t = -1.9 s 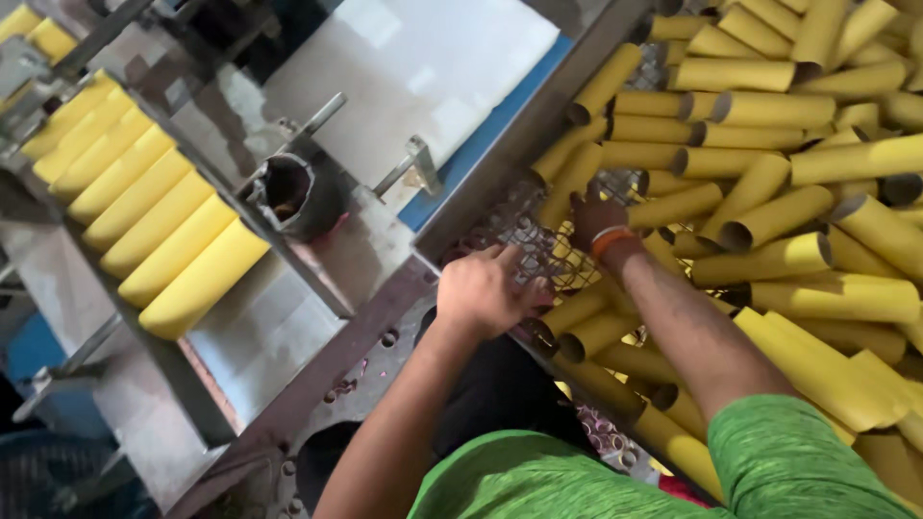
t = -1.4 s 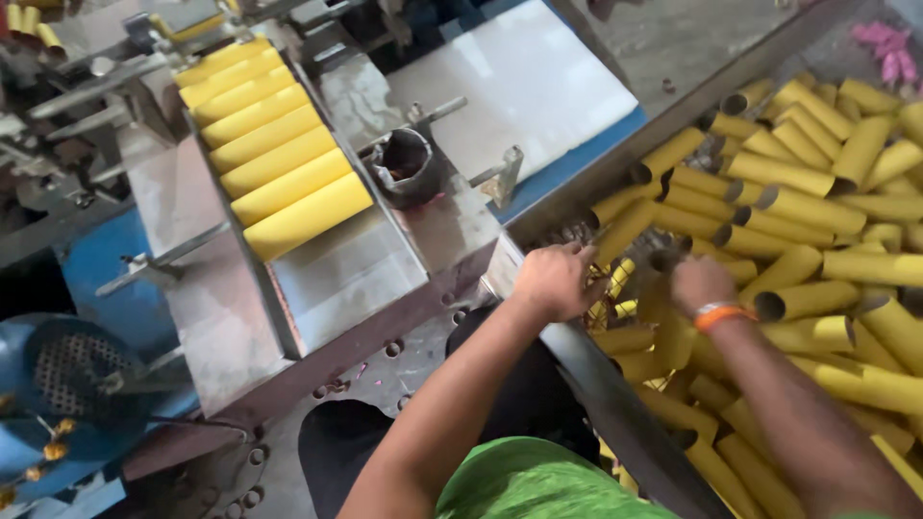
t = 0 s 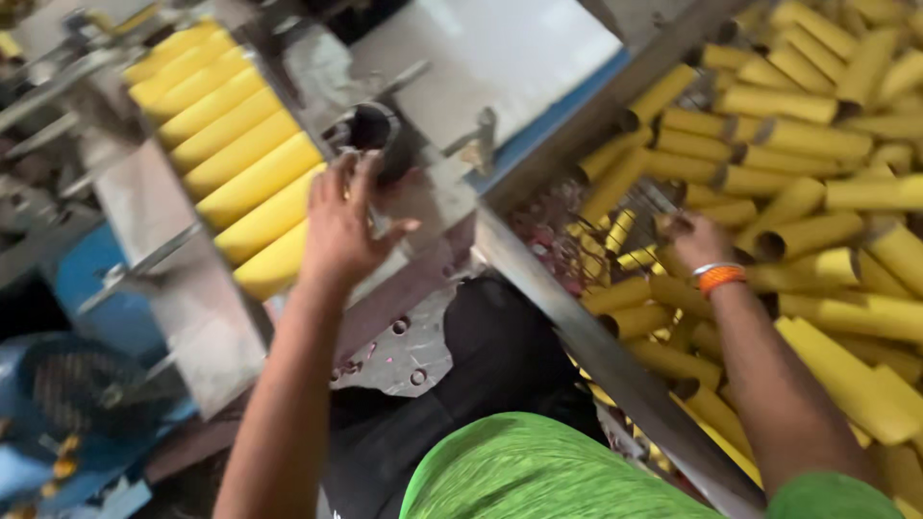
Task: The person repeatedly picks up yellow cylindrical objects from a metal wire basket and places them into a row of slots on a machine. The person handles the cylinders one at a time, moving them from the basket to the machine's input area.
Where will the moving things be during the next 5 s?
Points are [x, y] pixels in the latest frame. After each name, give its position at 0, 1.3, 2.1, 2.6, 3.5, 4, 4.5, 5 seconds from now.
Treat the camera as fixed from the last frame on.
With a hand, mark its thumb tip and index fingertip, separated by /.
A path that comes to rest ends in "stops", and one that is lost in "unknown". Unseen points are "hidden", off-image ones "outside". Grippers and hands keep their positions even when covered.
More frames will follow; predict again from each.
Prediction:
yellow cardboard tube: [286, 254] [246, 183] stops
yellow cardboard tube: hidden hidden [345, 220] [267, 217] [251, 176] stops
yellow cardboard tube: hidden hidden [511, 228] [355, 87] [310, 243] [270, 193] stops
left hand: [411, 228]/[368, 149] [570, 224]/[548, 215] [375, 239]/[352, 186] [310, 252]/[254, 220] [337, 250]/[309, 207] [493, 253]/[475, 199] [598, 271]/[583, 246] [599, 272]/[582, 236]
right hand: [658, 225]/[669, 217] [629, 163]/[634, 162] [586, 193]/[556, 161] [387, 21]/[350, 9] [364, 177]/[353, 166] [648, 225]/[649, 217] [590, 309]/[608, 273] [600, 308]/[580, 292]

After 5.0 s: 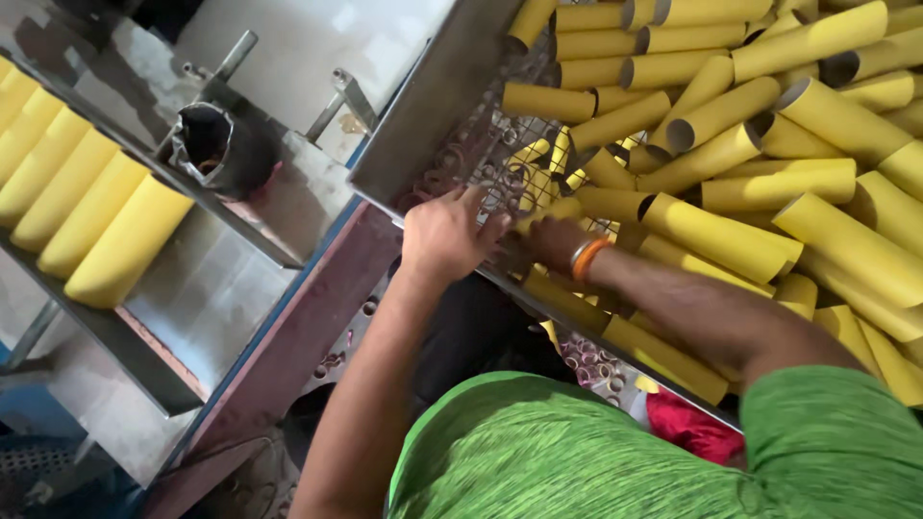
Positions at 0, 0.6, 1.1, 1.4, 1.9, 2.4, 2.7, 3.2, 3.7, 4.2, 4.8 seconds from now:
yellow cardboard tube: [548, 219] [227, 254] [135, 245] stops
yellow cardboard tube: hidden [363, 260] [236, 296] [220, 296] [148, 275] stops
yellow cardboard tube: hidden hidden hidden hidden hidden hidden hidden [476, 195] [202, 289] [115, 247] [115, 247]
yellow cardboard tube: hidden hidden hidden hidden hidden hidden [612, 202] [565, 249] [279, 268] [218, 298] [121, 267]
left hand: [508, 222]/[482, 188] [280, 258]/[221, 204] [272, 307]/[219, 264] [262, 309]/[197, 271] [521, 253]/[503, 226] [514, 241]/[495, 217] [509, 241]/[489, 227] [491, 281]/[446, 161] [223, 313]/[167, 281] [247, 303]/[206, 273] [410, 251]/[400, 212]
right hand: [543, 251]/[520, 239] [398, 170]/[384, 159] [257, 231]/[240, 227] [456, 174]/[450, 168] [584, 200]/[574, 171] [577, 207]/[577, 182] [556, 230]/[564, 215] [587, 266]/[542, 177] [290, 251]/[301, 177] [238, 279]/[221, 233] [637, 187]/[650, 168]

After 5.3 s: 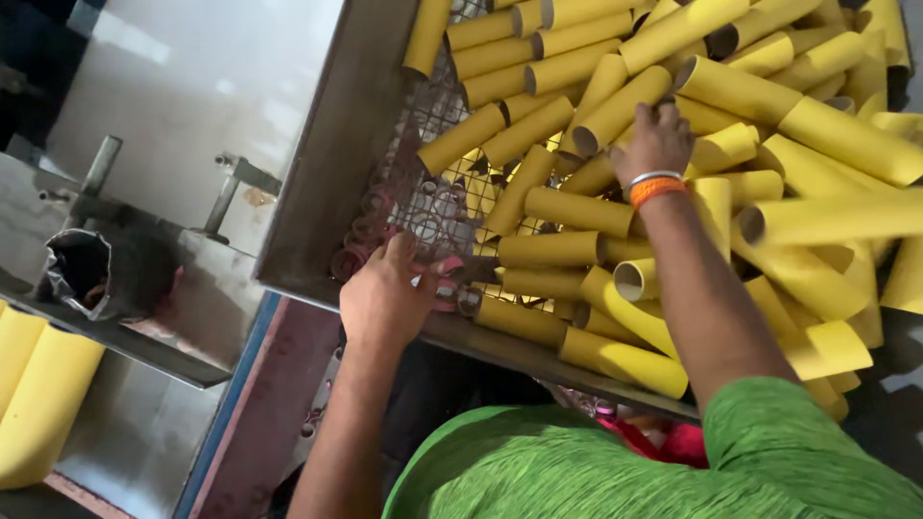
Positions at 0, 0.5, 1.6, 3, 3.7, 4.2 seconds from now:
yellow cardboard tube: hidden hidden [86, 402] outside stops
yellow cardboard tube: hidden hidden [138, 416] outside stops
yellow cardboard tube: hidden hidden hidden hidden [68, 435] [11, 413]
left hand: [436, 268]/[412, 246] [439, 261]/[410, 240] [169, 430]/[83, 391] [389, 241]/[373, 230] [204, 395]/[34, 363] [184, 428]/[58, 401]
right hand: [607, 153]/[633, 114] [590, 144]/[615, 123] [188, 327]/[157, 328] [424, 239]/[418, 233] [101, 354]/[73, 346] [381, 192]/[375, 180]

